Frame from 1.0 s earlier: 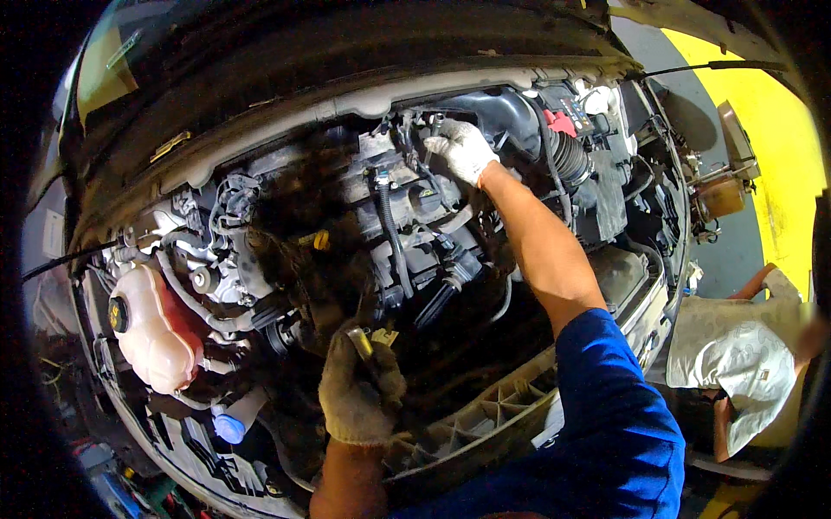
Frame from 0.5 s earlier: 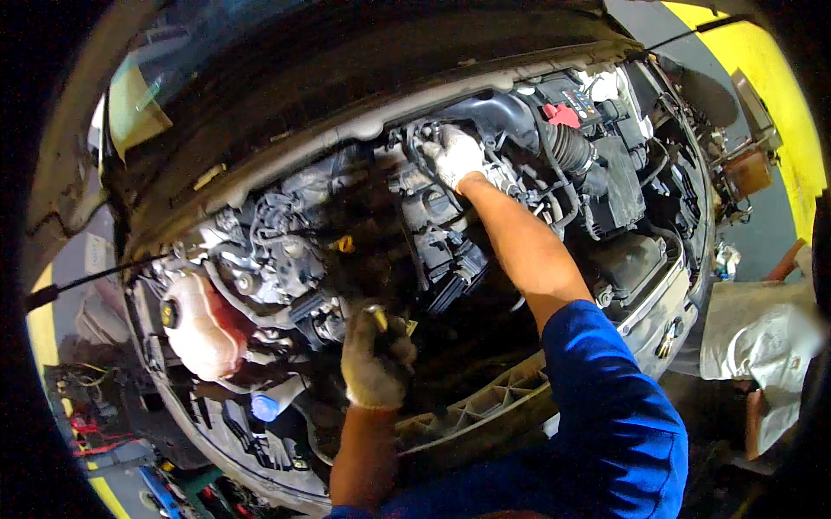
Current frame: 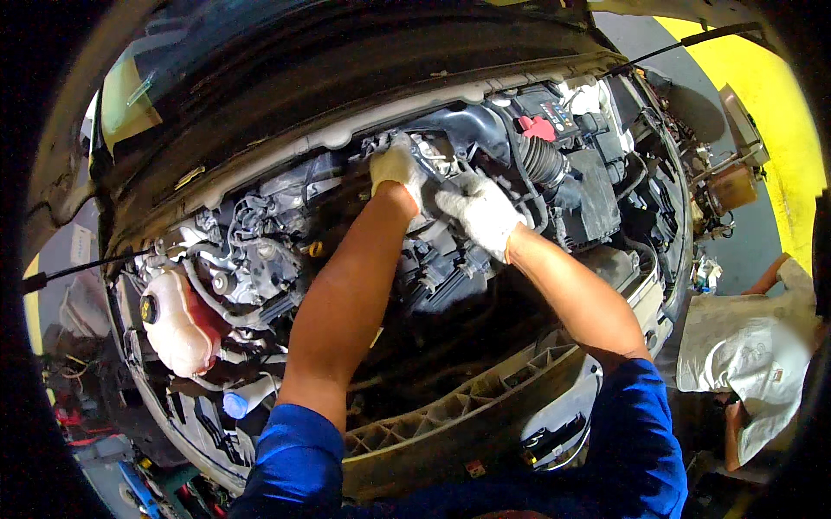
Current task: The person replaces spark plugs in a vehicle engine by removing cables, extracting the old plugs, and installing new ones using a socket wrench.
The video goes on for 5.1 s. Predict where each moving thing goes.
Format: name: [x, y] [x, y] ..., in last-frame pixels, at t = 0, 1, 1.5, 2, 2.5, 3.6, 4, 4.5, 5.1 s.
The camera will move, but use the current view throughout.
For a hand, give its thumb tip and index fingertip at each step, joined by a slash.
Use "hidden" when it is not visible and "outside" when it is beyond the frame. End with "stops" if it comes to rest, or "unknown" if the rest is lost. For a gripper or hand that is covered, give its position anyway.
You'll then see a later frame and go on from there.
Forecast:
ratchet socket wrench with black handle: [436, 178] [433, 150] [429, 150] [425, 149] [421, 149] [430, 164] [438, 179] [433, 190] [431, 137]
left hand: [397, 135]/[396, 144] [400, 143]/[403, 131] [396, 136]/[402, 139] [380, 123]/[393, 124] [410, 143]/[407, 136] [403, 133]/[407, 129] [421, 132]/[413, 120] [416, 115]/[411, 127] [410, 129]/[418, 135]
right hand: [437, 196]/[438, 194] [443, 177]/[444, 151] [395, 191]/[397, 184] [417, 162]/[415, 147] [420, 185]/[426, 175] [433, 168]/[428, 174] [413, 170]/[420, 180] [406, 174]/[404, 183] [411, 152]/[424, 160]

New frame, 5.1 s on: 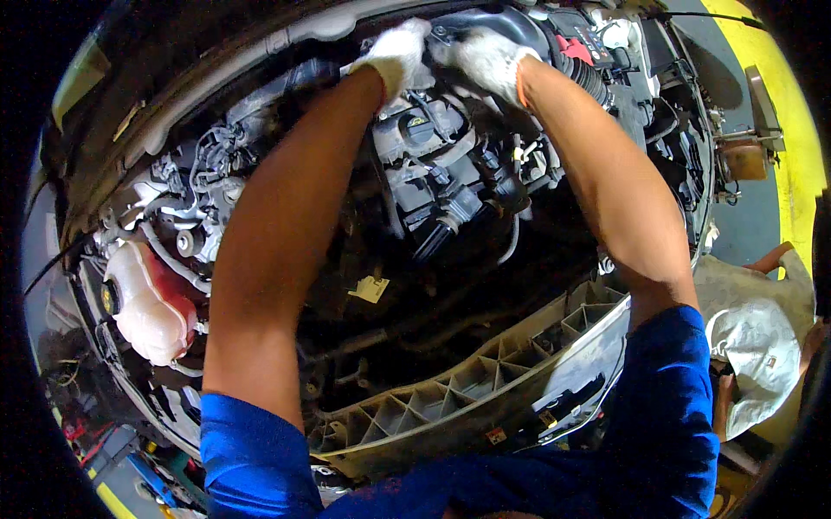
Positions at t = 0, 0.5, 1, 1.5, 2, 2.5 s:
ratchet socket wrench with black handle: [454, 43] [493, 102] [329, 390] [320, 420] stops
left hand: [427, 33]/[433, 41] [429, 68]/[434, 45] [269, 304]/[261, 281] [268, 355]/[271, 342] [271, 358]/[277, 347] [277, 361]/[280, 347]
right hand: [432, 57]/[446, 68] [457, 28]/[448, 58] [430, 72]/[429, 53] [432, 74]/[435, 63] [418, 73]/[428, 59] [387, 92]/[389, 87]

